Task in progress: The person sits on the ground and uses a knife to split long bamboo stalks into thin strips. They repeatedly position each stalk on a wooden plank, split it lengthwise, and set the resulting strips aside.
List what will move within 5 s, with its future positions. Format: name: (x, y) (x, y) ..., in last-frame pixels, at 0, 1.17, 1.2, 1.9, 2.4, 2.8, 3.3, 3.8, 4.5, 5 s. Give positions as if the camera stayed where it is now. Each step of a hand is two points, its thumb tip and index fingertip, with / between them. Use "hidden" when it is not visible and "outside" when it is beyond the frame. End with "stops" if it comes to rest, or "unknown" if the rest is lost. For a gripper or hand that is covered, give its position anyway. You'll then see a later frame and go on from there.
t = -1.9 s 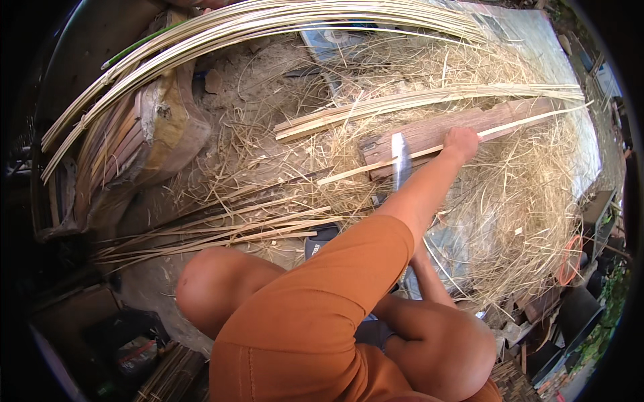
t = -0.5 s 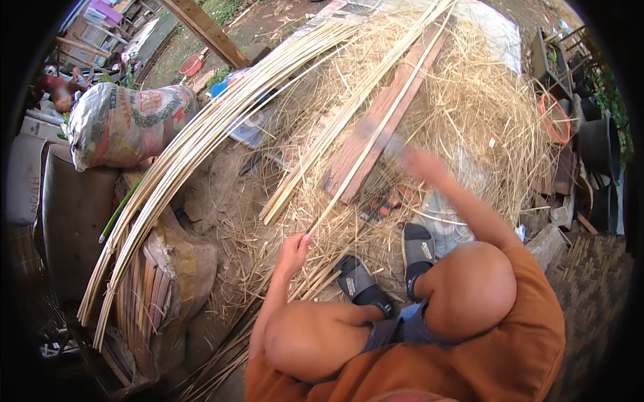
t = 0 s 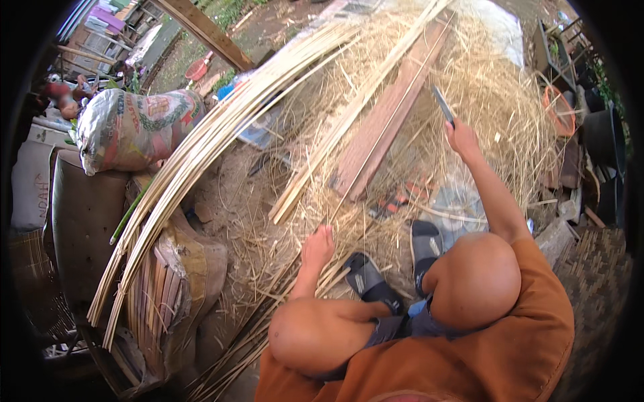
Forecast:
knife with black handle: (445, 109) (382, 148) (383, 149) (442, 106) (421, 115) (430, 99) (444, 102) (356, 171) (412, 121) (370, 150)
thin bamboo strip: (387, 126) (361, 152) (363, 155) (368, 152) (378, 138) (374, 148) (374, 143) (351, 155) (361, 156) (363, 153)
left hand: (330, 225)/(325, 232) (285, 283)/(284, 295) (282, 288)/(281, 300) (277, 287)/(274, 295) (317, 237)/(317, 246) (301, 259)/(302, 272) (303, 260)/(299, 267) (291, 274)/(289, 283) (288, 281)/(287, 288) (307, 257)/(302, 260)
right hand: (446, 123)/(453, 123) (400, 167)/(400, 159) (401, 167)/(400, 159) (446, 120)/(449, 121) (428, 133)/(430, 129) (437, 116)/(442, 113) (448, 118)/(452, 119) (375, 189)/(373, 178) (423, 137)/(423, 132) (386, 169)/(384, 154)

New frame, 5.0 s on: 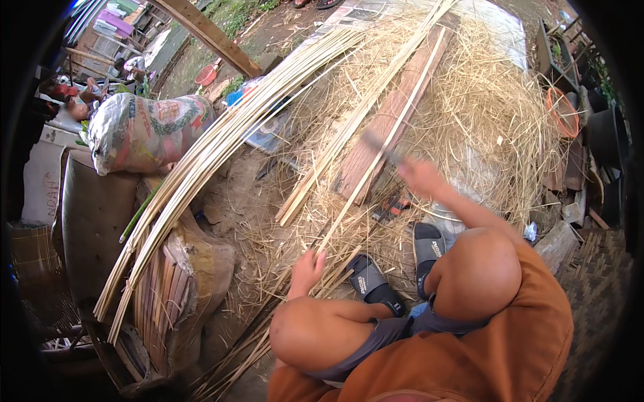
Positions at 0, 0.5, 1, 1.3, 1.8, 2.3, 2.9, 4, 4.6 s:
knife with black handle: (386, 152) (378, 185) (447, 103) (352, 232) (350, 224) (404, 136) (393, 147) (429, 113) (410, 128)
thin bamboo strip: (380, 154) (378, 142) (375, 163) (369, 168) (362, 167) (364, 182) (348, 197) (349, 205) (349, 213)
left hand: (321, 254)/(316, 257) (327, 229)/(328, 239) (308, 273)/(307, 285) (336, 242)/(328, 247) (314, 252)/(313, 264) (318, 257)/(318, 266) (309, 267)/(308, 276) (329, 242)/(328, 252) (329, 252)/(329, 262)
right hand: (402, 171)/(400, 156) (396, 199)/(396, 185) (451, 118)/(455, 119) (392, 210)/(391, 198) (385, 223)/(379, 211) (421, 154)/(421, 147) (418, 155)/(418, 147) (438, 131)/(442, 132) (423, 147)/(425, 141)

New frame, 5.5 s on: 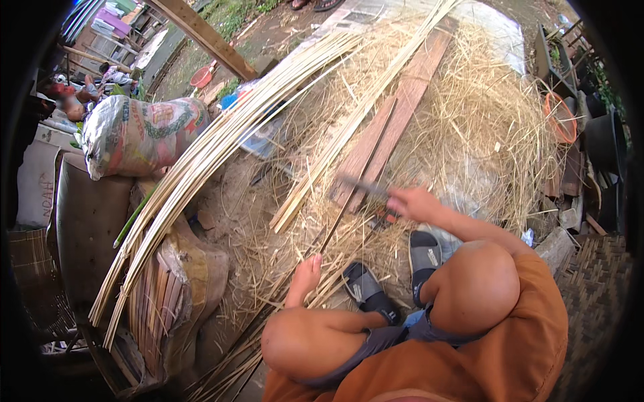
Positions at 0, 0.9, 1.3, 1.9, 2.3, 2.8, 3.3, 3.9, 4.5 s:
knife with black handle: (369, 188) (393, 148) (365, 214) (418, 136) (420, 157) (420, 162) (428, 158) (390, 193) (369, 182)
thin bamboo strip: hidden hidden hidden hidden hidden (354, 111) (333, 47) (400, 134) (400, 138)
left hand: (319, 256)/(318, 263) (322, 255)/(315, 260) (323, 255)/(322, 269) (289, 299)/(291, 307) (264, 241)/(263, 239) (289, 188)/(287, 187) (257, 148)/(258, 152) (372, 144)/(360, 147) (413, 120)/(411, 120)
right hand: (393, 204)/(390, 192) (410, 168)/(411, 165) (398, 208)/(395, 194) (431, 153)/(433, 146) (428, 178)/(430, 171) (429, 184)/(431, 176) (422, 184)/(427, 178) (401, 214)/(396, 214) (395, 225)/(393, 219)

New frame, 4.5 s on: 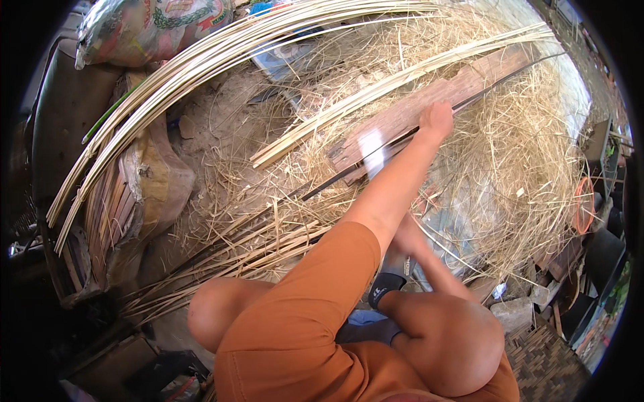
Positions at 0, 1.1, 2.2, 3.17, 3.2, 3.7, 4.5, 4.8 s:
knife with black handle: (374, 156) (413, 126) (329, 214) (447, 148) (453, 147) (355, 179) (343, 191) (496, 126)
thin bamboo strip: (428, 124) (438, 120) (437, 121) (451, 118) (451, 118) (439, 110) (426, 107) (437, 113)
left hand: (450, 114)/(448, 112) (451, 114)/(454, 112) (464, 107)/(455, 111) (332, 191)/(326, 204) (333, 189)/(330, 204) (309, 191)/(308, 199) (299, 199)/(294, 211) (301, 199)/(297, 210)
right hand: (383, 215)/(382, 206) (395, 198)/(397, 185) (370, 253)/(368, 241) (447, 189)/(455, 171) (453, 184)/(462, 169) (431, 157)/(436, 150) (376, 212)/(381, 193) (490, 149)/(492, 150)

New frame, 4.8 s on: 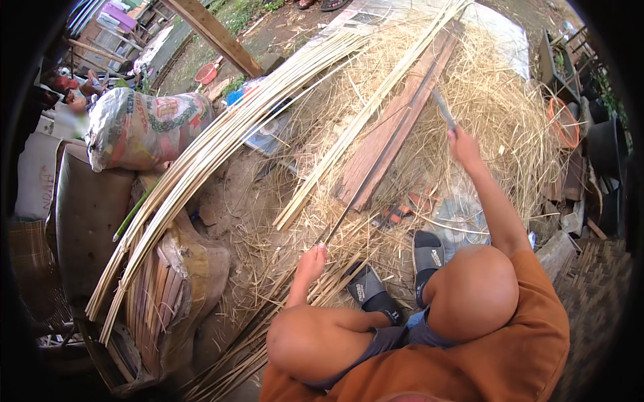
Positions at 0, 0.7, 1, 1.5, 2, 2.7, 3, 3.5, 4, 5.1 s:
knife with black handle: (445, 112) (352, 228) (375, 184) (460, 115) (454, 118) (404, 133) (444, 99) (398, 138) (380, 167) (434, 122)
thin bamboo strip: (396, 129) (385, 146) (385, 151) (380, 158) (386, 140) (374, 152) (369, 156) (370, 168) (365, 168) (386, 148)
left hand: (323, 245)/(323, 256) (305, 277)/(301, 289) (290, 288)/(288, 301) (292, 280)/(291, 287) (321, 249)/(319, 256) (306, 274)/(305, 285) (295, 296)/(295, 307) (312, 282)/(307, 285) (292, 302)/(297, 310) (322, 252)/(317, 255)
right hand: (450, 132)/(453, 132) (405, 189)/(405, 178) (406, 179)/(407, 170) (454, 141)/(456, 143) (450, 143)/(453, 143) (411, 161)/(412, 150) (444, 116)/(449, 115) (414, 159)/(415, 152) (396, 183)/(395, 172) (443, 140)/(446, 141)

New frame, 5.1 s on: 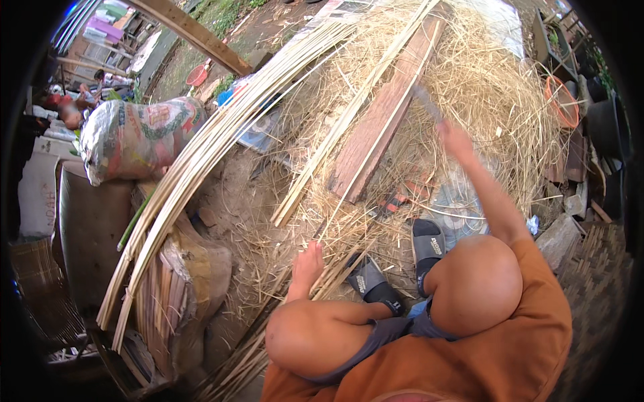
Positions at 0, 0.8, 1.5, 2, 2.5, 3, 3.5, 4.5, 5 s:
knife with black handle: (430, 106) (434, 89) (360, 192) (445, 87) (391, 134) (369, 159) (368, 165) (362, 176) (361, 177)
thin bamboo strip: (381, 136) (366, 164) (366, 151) (369, 152) (366, 155) (362, 158) (358, 166) (346, 183) (345, 183)
left hand: (322, 244)/(318, 247) (297, 278)/(300, 292) (324, 246)/(317, 253) (317, 259)/(311, 266) (309, 258)/(310, 272) (323, 241)/(326, 252) (320, 242)/(321, 248) (322, 241)/(320, 246) (329, 228)/(331, 240)
right hand: (440, 124)/(443, 124) (440, 105)/(444, 104) (389, 205)/(387, 189) (444, 109)/(449, 109) (405, 150)/(407, 145) (389, 181)/(384, 168) (390, 193)/(386, 180) stops

